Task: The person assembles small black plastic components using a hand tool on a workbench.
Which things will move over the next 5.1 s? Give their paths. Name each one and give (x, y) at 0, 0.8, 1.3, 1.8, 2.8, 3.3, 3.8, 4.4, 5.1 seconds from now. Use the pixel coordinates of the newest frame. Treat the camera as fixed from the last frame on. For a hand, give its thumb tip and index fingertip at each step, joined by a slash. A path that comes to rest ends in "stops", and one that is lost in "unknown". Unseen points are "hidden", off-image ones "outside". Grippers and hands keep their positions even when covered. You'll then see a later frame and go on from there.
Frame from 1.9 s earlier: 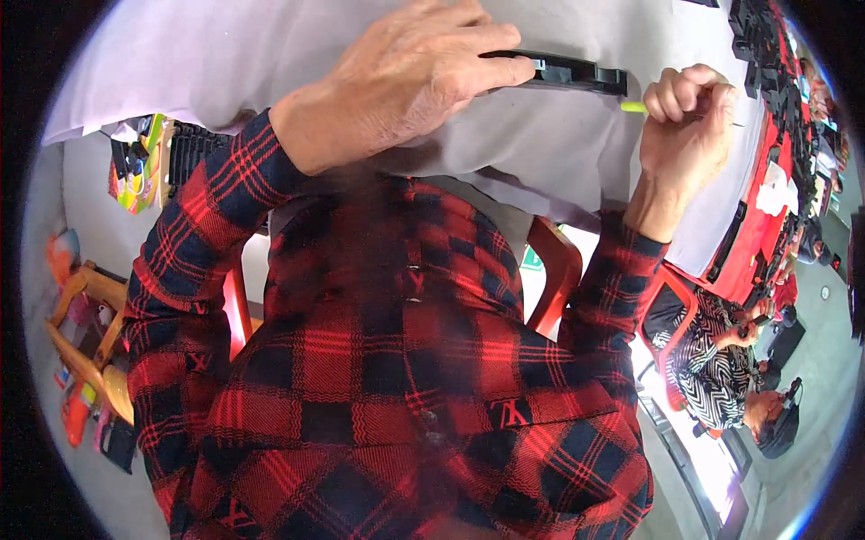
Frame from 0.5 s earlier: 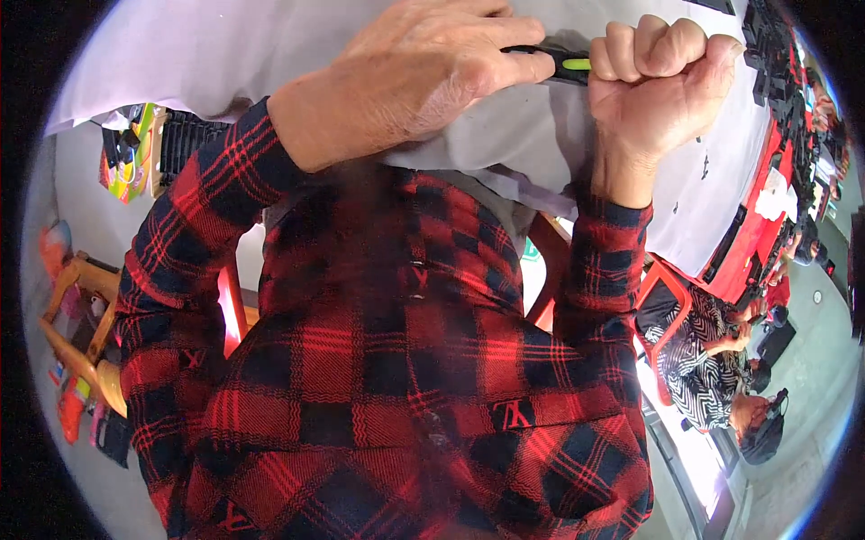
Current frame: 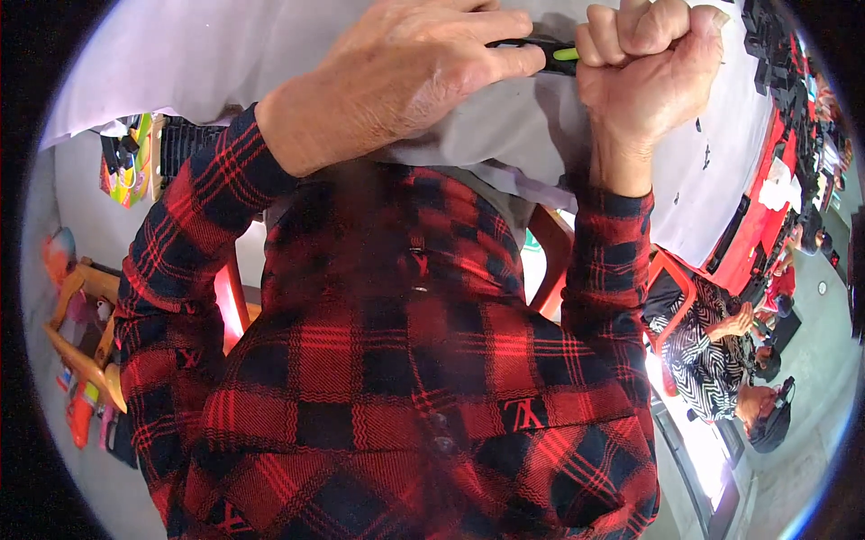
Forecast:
thin tool with yellow-green handle: (624, 45) (615, 48) (621, 47) (617, 48) (617, 54) (626, 64) (625, 58) stops
right hand: (727, 22)/(665, 50) (700, 5)/(630, 41) (725, 33)/(655, 62) (727, 37)/(658, 65) (702, 8)/(634, 40) (722, 33)/(651, 60) (728, 44)/(661, 74) stops

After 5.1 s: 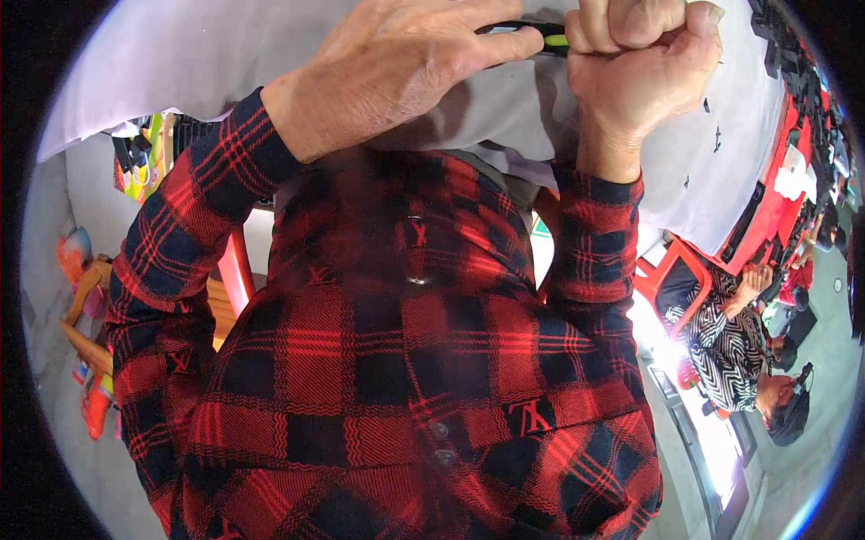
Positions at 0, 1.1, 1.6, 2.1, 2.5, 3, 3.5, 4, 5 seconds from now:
left hand: (492, 57)/(525, 38) (474, 55)/(509, 41) (483, 54)/(533, 35) (489, 46)/(541, 33) (498, 51)/(542, 33) (504, 52)/(546, 31) (509, 53)/(551, 33) (496, 56)/(529, 33) (502, 52)/(549, 38)
right hand: (723, 15)/(654, 51) outside/(637, 28) (716, 14)/(677, 43) (722, 14)/(662, 0) (731, 25)/(672, 46) (729, 23)/(664, 47) stops

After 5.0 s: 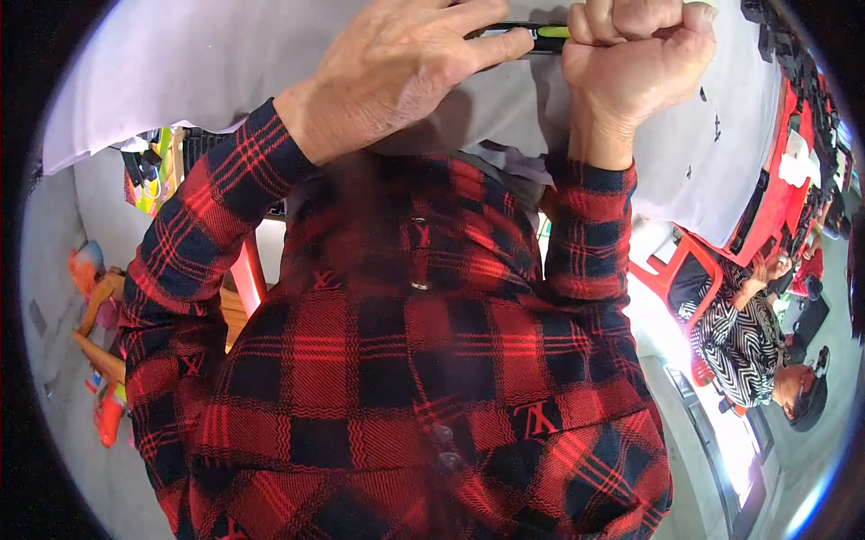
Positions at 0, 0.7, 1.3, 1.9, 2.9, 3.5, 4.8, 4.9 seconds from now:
long black plastic housing: (508, 32) (496, 30) (498, 30) (500, 30) (500, 40) (494, 32) (528, 44) (540, 45)
thin tool with yellow-green handle: (611, 31) (602, 28) (599, 24) hidden hidden (636, 54) stops
left hand: (493, 54)/(537, 37) (479, 58)/(531, 34) (481, 58)/(533, 37) (489, 57)/(542, 43) (480, 56)/(522, 23) (481, 53)/(520, 32) (502, 29)/outside (478, 42)/outside
right hand: (712, 10)/(652, 41) (712, 9)/(648, 42) outside/(637, 33) outside/(606, 22) (649, 0)/(632, 19) (519, 64)/(530, 36) (526, 110)/(567, 98) (529, 111)/(568, 100)

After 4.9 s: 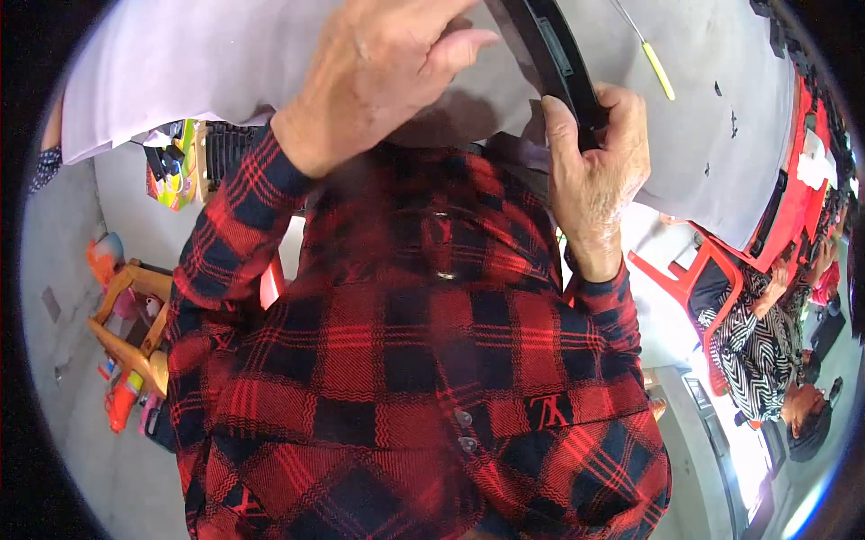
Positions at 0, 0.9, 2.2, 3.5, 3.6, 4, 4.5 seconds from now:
long black plastic housing: (551, 40) (535, 67) (496, 58) (498, 62) (500, 61) (515, 57) (534, 57)
left hand: (488, 36)/outside (495, 95)/(522, 22) (471, 75)/(490, 32) (477, 66)/(502, 30) (476, 63)/(501, 31) (494, 70)/(514, 20) (519, 108)/(560, 90)
right hand: (543, 107)/(581, 95) (526, 125)/(548, 89) (523, 50)/(546, 35) (514, 49)/(526, 33) (520, 49)/(535, 35) (628, 24)/(646, 30) (637, 41)/(637, 39)

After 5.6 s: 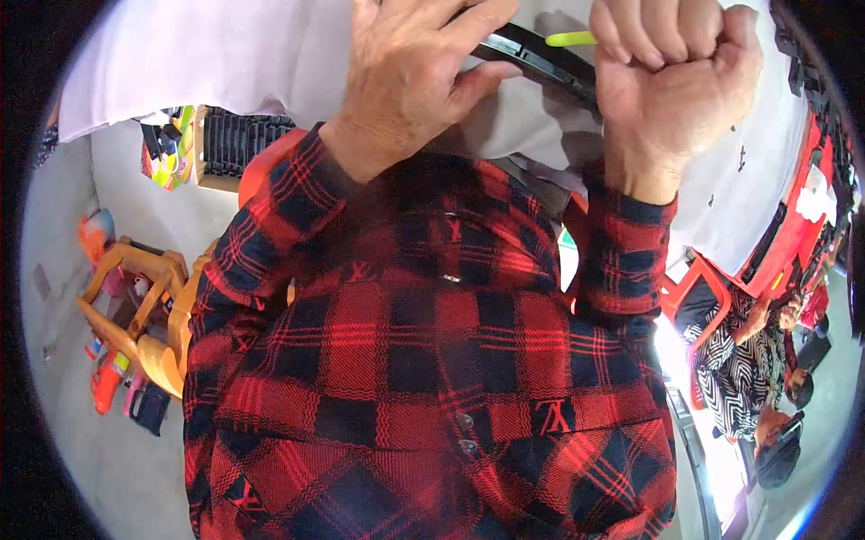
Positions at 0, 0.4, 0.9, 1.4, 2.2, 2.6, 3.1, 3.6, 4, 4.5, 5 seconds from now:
long black plastic housing: (519, 49) (514, 49) (513, 48) (517, 54) (520, 54) (518, 58) (499, 56) (515, 60) (504, 59) (518, 59) (509, 59)
thin tool with yellow-green handle: (629, 35) (613, 51) (632, 48) (635, 45) (639, 45) (627, 40) (596, 51) (630, 47) (597, 46) (648, 51) (614, 54)
left hand: (530, 73)/(518, 3) (503, 68)/(506, 9) (502, 61)/(519, 6) (505, 62)/(536, 12) (497, 70)/(531, 18) (489, 70)/(533, 17) (505, 57)/(528, 25) (495, 65)/(524, 19) (514, 57)/(534, 15) (515, 57)/(540, 22) (508, 54)/(526, 34)
right hand: (751, 15)/(702, 64) (735, 20)/(669, 66) (738, 15)/(672, 59) (750, 22)/(698, 67) (749, 15)/(692, 64) (733, 1)/(697, 54) (713, 5)/(659, 66) (755, 20)/(685, 82) outside/(659, 64) (752, 15)/(711, 73) (730, 12)/(676, 70)

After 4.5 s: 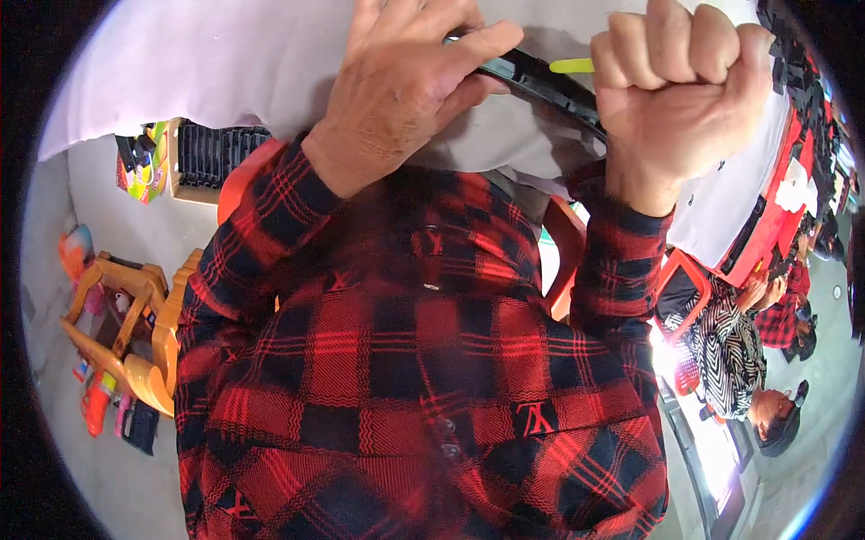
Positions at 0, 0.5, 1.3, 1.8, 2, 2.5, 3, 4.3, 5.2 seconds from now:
long black plastic housing: (508, 66) (500, 67) (509, 65) (502, 61) (503, 64) (505, 60) (508, 64) (543, 80) (541, 80)
thin tool with yellow-green handle: (641, 62) (606, 65) (618, 76) (594, 61) (596, 61) (624, 64) (615, 69) (688, 191) (626, 177)
left hand: (503, 63)/(533, 31) (497, 60)/(521, 43) (510, 82)/(524, 35) (511, 79)/(505, 30) (521, 102)/(526, 34) (526, 79)/(504, 30) (533, 88)/(510, 36) (529, 89)/(548, 95) (509, 70)/(534, 76)
right hand: (749, 31)/(704, 86) (726, 27)/(669, 83) (721, 31)/(661, 95) (700, 28)/(640, 84) (732, 48)/(666, 96) (731, 38)/(676, 75) (720, 49)/(673, 106) (689, 129)/(660, 123) (564, 135)/(563, 101)

